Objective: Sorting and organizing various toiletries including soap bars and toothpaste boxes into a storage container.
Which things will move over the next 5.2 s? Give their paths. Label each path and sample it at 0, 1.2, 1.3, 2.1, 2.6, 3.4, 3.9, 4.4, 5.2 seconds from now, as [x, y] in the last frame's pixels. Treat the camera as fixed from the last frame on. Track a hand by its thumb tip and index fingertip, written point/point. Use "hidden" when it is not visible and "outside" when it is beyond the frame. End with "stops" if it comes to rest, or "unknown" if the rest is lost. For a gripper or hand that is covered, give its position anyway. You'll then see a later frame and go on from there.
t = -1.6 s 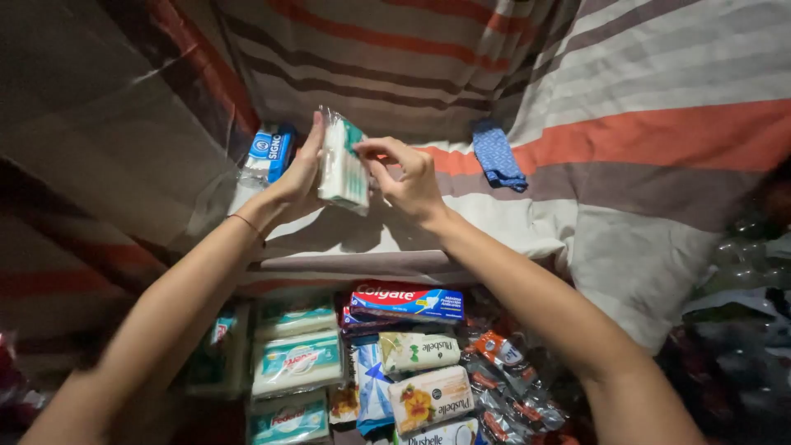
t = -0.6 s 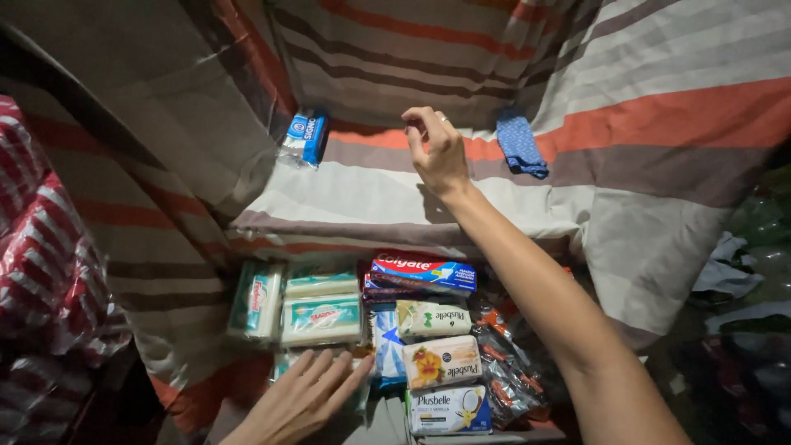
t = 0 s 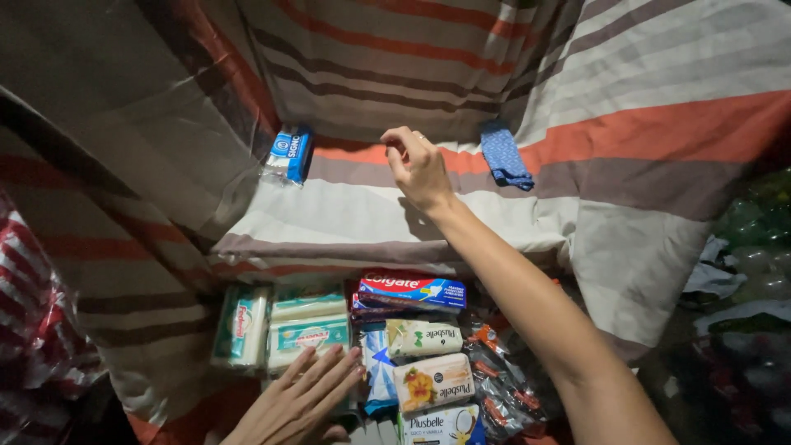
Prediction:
blue Signo soap bar: [288, 156] [353, 134] [373, 140] [389, 142] [397, 144] [401, 137] [384, 133] [377, 140] [336, 378]
left hand: [347, 439]/[363, 369] [364, 147]/[328, 125] [382, 154]/[355, 118] [374, 168]/[380, 121] [385, 175]/[384, 127] [352, 120]/[353, 136] [334, 109]/[336, 115] [335, 101]/[335, 102] [310, 159]/[300, 148]
right hand: [393, 147]/[384, 144] [386, 141]/[388, 129] [385, 135]/[389, 128] [416, 117]/[412, 118] [433, 121]/[429, 127] [450, 118]/[445, 124] [415, 114]/[420, 106] [379, 171]/[387, 124] [342, 424]/[340, 357]

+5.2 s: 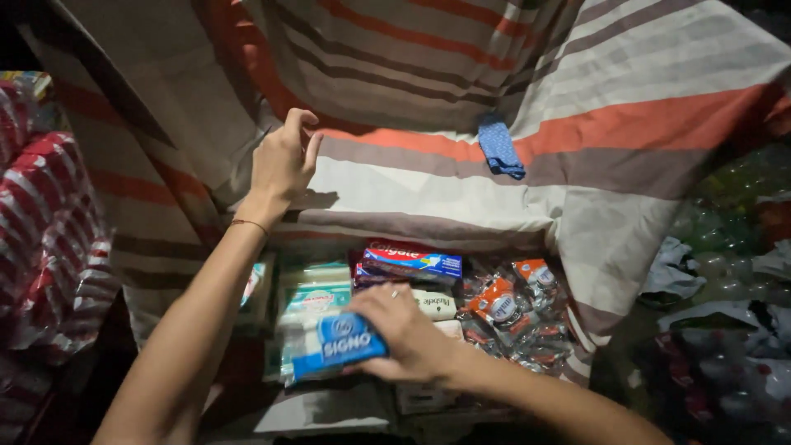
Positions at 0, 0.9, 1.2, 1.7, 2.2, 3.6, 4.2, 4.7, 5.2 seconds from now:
blue Signo soap bar: [334, 342] [311, 354] [302, 353] [337, 337] stops
blue patterned cloth: [499, 147] [499, 147] [499, 147] [499, 147] [495, 128] [495, 111] [487, 112] [492, 100] [478, 143]
steel scourer in clear and orange packet: [497, 307] [497, 307] [497, 307] [497, 307] [497, 307] [497, 307] [510, 288] [376, 159] [364, 153]
left hand: [320, 135]/[311, 123] [321, 137]/[315, 126] [321, 140]/[318, 129] [321, 144]/[320, 131] [323, 146]/[323, 140] [479, 262]/[504, 246] [522, 313]/[533, 306] [383, 168]/[383, 162] [377, 155]/[374, 151]
right hand: [345, 373]/[344, 315] [327, 346]/[319, 345] [317, 350]/[301, 351] [419, 171]/[423, 155] [475, 155]/[473, 142] [496, 133]/[491, 119] [486, 132]/[483, 131] [487, 123]/[478, 119] [492, 195]/[479, 160]

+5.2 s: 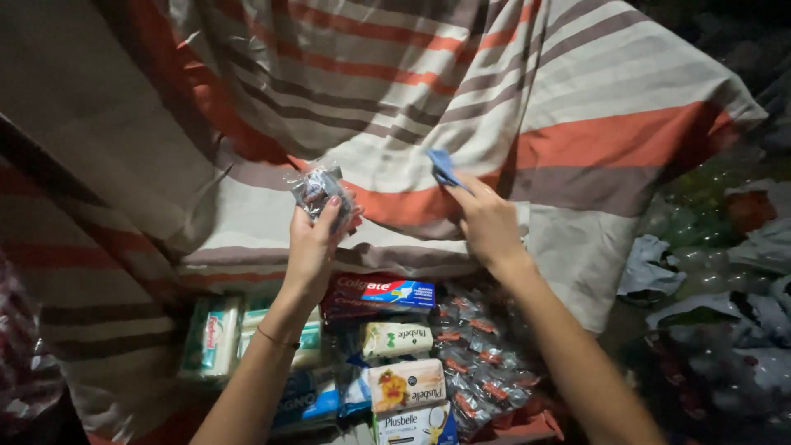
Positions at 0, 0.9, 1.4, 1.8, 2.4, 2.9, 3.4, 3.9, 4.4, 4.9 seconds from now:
blue patterned cloth: [444, 169] [476, 124] [373, 182] [344, 191] [343, 202] [346, 231] [344, 219] [333, 187] [325, 176] [343, 195]
steel scourer in clear and orange packet: [323, 194] [338, 189] [349, 192] [345, 220] [330, 214] [341, 202] [333, 195] [342, 203] [337, 208] [332, 212]
left hand: [337, 195]/[335, 188] [348, 184]/[350, 184] [357, 190]/[369, 178] [325, 190]/[367, 184] [320, 183]/[355, 186] [309, 192]/[355, 185] [308, 200]/[356, 192] [320, 196]/[349, 189] [294, 194]/[347, 194] [311, 194]/[326, 177]
right hand: [463, 220]/[446, 187] [482, 142]/[484, 113] [388, 231]/[365, 191] [348, 233]/[335, 193] [378, 241]/[339, 210] [353, 276]/[336, 257] [341, 265]/[319, 249] [351, 235]/[320, 213] [313, 214]/[305, 193] [348, 233]/[342, 197]

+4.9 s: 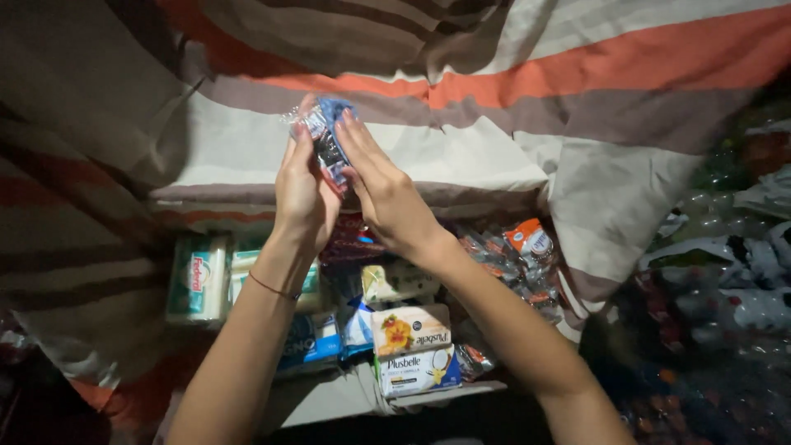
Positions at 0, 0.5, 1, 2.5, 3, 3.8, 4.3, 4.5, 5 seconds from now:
blue patterned cloth: [336, 121] [420, 186] [440, 148] [370, 100] [335, 119] [369, 90] [410, 161] [424, 149] [488, 107]
steel scourer in clear and orange packet: [323, 143] [385, 134] [366, 133] [340, 132] [358, 126] [360, 138] [351, 122] [370, 109] [469, 77]
left hand: [297, 121]/[314, 100] [395, 154]/[349, 94] [394, 129]/[380, 122] [312, 101]/[327, 89] [281, 86]/[367, 87] [379, 113]/[369, 98] [371, 100]/[355, 90] [361, 105]/[331, 63] [357, 105]/[341, 78]
right hand: [343, 170]/[334, 125] [407, 155]/[402, 145] [443, 138]/[449, 123] [401, 137]/[363, 91] [338, 191]/[324, 128] [385, 117]/[372, 85] [374, 127]/[367, 110] [385, 109]/[383, 110] [492, 68]/[489, 70]

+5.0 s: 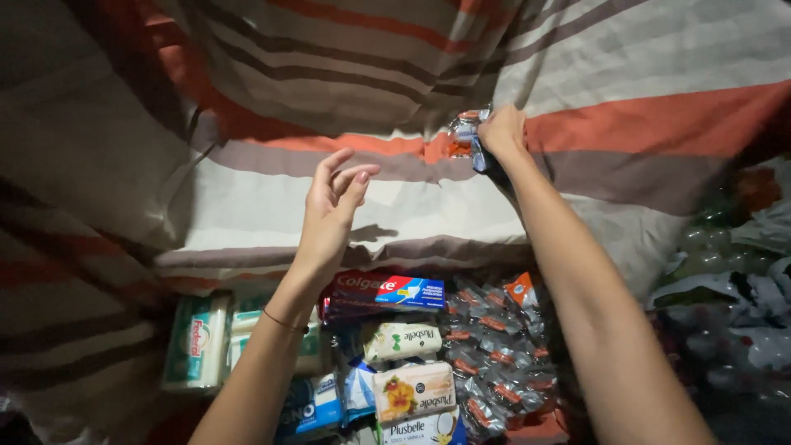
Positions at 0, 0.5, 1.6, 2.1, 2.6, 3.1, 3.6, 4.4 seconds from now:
blue patterned cloth: [486, 161] [476, 144] [493, 116] [543, 254] [543, 279] [535, 274] [410, 218] [331, 187]
steel scourer in clear and orange packet: [466, 133] [470, 128] hidden [483, 122] stops
steel scourer in clear and orange packet: [523, 294] [523, 294] [523, 294] [523, 294] [527, 295] [513, 270] [361, 172] [312, 165]
left hand: [365, 176]/[348, 148] [368, 178]/[353, 151] [372, 179]/[361, 156] [386, 191]/[380, 166] [387, 193]/[390, 176] [389, 192]/[392, 178] [378, 176]/[389, 176] [297, 163]/[341, 154]
right hand: [488, 125]/[485, 127] [495, 121]/[502, 123] [476, 99]/[496, 81] [568, 291]/[535, 263] [510, 316]/[530, 284] [525, 278]/[521, 272] [383, 178]/[386, 165] [345, 217]/[317, 218]

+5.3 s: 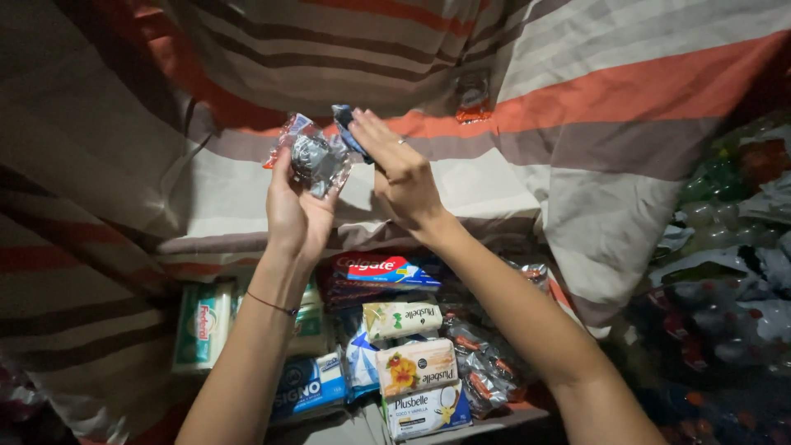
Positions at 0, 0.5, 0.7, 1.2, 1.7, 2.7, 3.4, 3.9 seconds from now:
blue patterned cloth: [351, 131] [312, 157] [304, 145] [314, 143] [315, 146] [309, 155] [380, 164] [372, 140]
steel scourer in clear and orange packet: [310, 156] [303, 143] [312, 159] [311, 163] [331, 145] [291, 152] [320, 142] [288, 151]
left hand: [284, 145]/[306, 145] [288, 149]/[315, 134] [279, 146]/[309, 131] [276, 148]/[312, 131] [258, 149]/[349, 134] [250, 154]/[298, 126] [347, 153]/[317, 129] [300, 143]/[294, 150]
right hand: [374, 152]/[348, 127] [332, 212]/[296, 185] [336, 199]/[299, 163] [343, 190]/[314, 146] [333, 204]/[296, 176] [324, 201]/[305, 161] [364, 152]/[358, 157] [376, 139]/[360, 122]

